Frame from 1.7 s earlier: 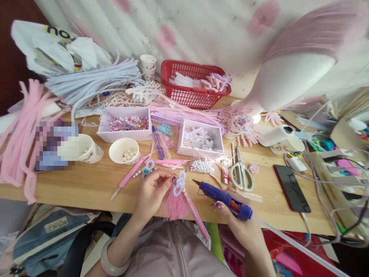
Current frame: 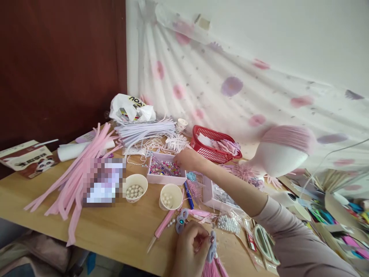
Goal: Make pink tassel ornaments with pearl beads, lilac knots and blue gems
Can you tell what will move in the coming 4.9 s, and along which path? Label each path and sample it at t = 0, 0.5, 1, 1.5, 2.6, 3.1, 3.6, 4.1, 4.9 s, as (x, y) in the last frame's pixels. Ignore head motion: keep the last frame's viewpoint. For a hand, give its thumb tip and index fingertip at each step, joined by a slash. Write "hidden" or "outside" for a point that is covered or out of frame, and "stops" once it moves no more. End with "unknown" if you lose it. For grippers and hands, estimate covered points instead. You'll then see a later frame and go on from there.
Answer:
lilac knot ornament with slim pink tassel: (213, 252) (213, 246) (214, 247) (213, 247) (214, 245) (214, 245) (216, 243) (216, 247) (219, 250)
blue oval gem: hidden hidden hidden hidden hidden hidden (223, 194) (228, 255) (231, 253)
left hand: (208, 236)/(209, 244) (210, 235)/(206, 244) (212, 234)/(207, 245) (211, 235)/(207, 246) (213, 236)/(208, 246) (213, 233)/(207, 242) (210, 230)/(207, 239) (208, 230)/(207, 236) (213, 229)/(206, 231)
right hand: (175, 168)/(174, 162) (175, 167)/(174, 162) (177, 168)/(175, 162) (174, 168)/(173, 163) (166, 170)/(164, 172) (164, 174)/(163, 169) (226, 193)/(221, 196) (234, 254)/(228, 258) (234, 255)/(232, 253)

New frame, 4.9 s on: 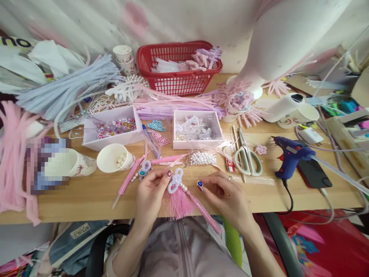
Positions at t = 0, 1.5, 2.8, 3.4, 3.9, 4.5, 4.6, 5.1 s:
blue oval gem: (199, 184) (181, 181) (179, 184) (181, 182) (184, 183) (185, 179) stops
left hand: (171, 172)/(170, 174) (172, 175)/(174, 177) (173, 176)/(175, 180) (173, 177)/(174, 179) (177, 175)/(178, 178) (178, 172)/(177, 174) stops
right hand: (202, 185)/(200, 184) (186, 182)/(188, 177) (181, 182)/(183, 170) (184, 183)/(178, 174) (184, 182)/(179, 181) (189, 175)/(187, 191) (189, 175)/(188, 192) (187, 176)/(184, 190)

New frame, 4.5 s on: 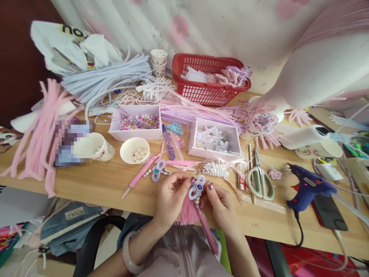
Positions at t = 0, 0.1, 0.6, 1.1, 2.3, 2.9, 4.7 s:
lilac knot ornament with slim pink tassel: (197, 196) (196, 196) (197, 196) (201, 200) (206, 202) (214, 194) (211, 192)
blue oval gem: (199, 187) (199, 187) (199, 187) (201, 189) (206, 193) hidden (210, 180)
left hand: (193, 178)/(191, 180) (193, 178)/(192, 179) (193, 178)/(192, 180) (195, 179)/(195, 182) (199, 180)/(202, 185) (212, 176)/(218, 182) (207, 165)/(200, 166)
right hand: (206, 183)/(198, 199) (206, 183)/(199, 201) (203, 185)/(196, 197) (202, 188)/(196, 193) (212, 196)/(212, 196) (221, 186)/(224, 184) unknown

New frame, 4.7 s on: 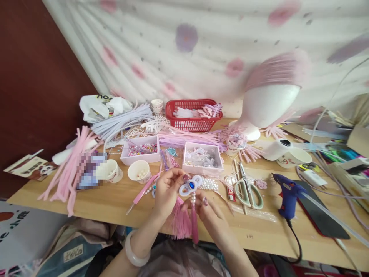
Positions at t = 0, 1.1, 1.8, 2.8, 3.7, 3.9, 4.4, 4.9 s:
lilac knot ornament with slim pink tassel: (193, 194) (189, 192) (190, 208) (190, 196) (191, 202) (192, 203) (198, 203) (196, 201)
blue oval gem: (191, 185) (185, 187) (187, 201) (190, 190) (193, 195) (193, 196) (197, 197) (196, 195)
left hand: (187, 172)/(185, 176) (179, 183)/(179, 187) (187, 192)/(186, 193) (189, 179)/(190, 184) (193, 182)/(189, 185) (198, 185)/(191, 186) (206, 191)/(192, 186) (204, 187)/(191, 183)

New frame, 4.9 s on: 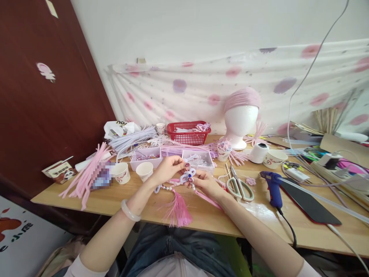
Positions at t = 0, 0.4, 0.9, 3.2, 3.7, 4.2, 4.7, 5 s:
lilac knot ornament with slim pink tassel: (190, 180) (180, 174) (185, 178) hidden (188, 182) (186, 183) (184, 184) (183, 183)
blue oval gem: (189, 175) (177, 167) (186, 174) hidden (189, 176) (184, 178) hidden hidden
white pearl bead: hidden hidden hidden hidden hidden (160, 173) (178, 177) (178, 178)
left hand: (193, 163)/(185, 168) (180, 159)/(174, 162) (191, 162)/(185, 168) (121, 173)/(119, 175) (126, 168)/(124, 173) (161, 173)/(164, 171) (177, 177)/(176, 174) (179, 177)/(177, 177)
right hand: (189, 180)/(185, 182) (187, 190)/(181, 187) (185, 169)/(183, 170) unknown

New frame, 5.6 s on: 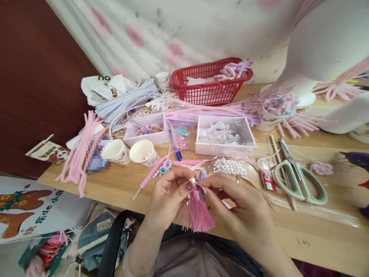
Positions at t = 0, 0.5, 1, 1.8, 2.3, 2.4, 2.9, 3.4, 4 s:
lilac knot ornament with slim pink tassel: (201, 185) (201, 184) (201, 186) (195, 187) (192, 187) stops
white pearl bead: (192, 181) (195, 182) (196, 184) (193, 181) (191, 181) (190, 180) (186, 183) (187, 186) (188, 189)
left hand: (196, 183)/(192, 177) (196, 184)/(197, 177) (197, 185)/(198, 181) (190, 182)/(196, 180) (187, 181)/(193, 180) (186, 181)/(191, 180) (182, 183)/(188, 182) (183, 186)/(189, 185) (184, 189)/(186, 196)
right hand: (204, 190)/(198, 191) (207, 190)/(201, 182) (207, 190)/(205, 188) (203, 188)/(201, 186) (199, 186)/(193, 185) (198, 185)/(191, 184) (195, 187)/(187, 187) (195, 188)/(186, 190) (195, 191)/(186, 191)

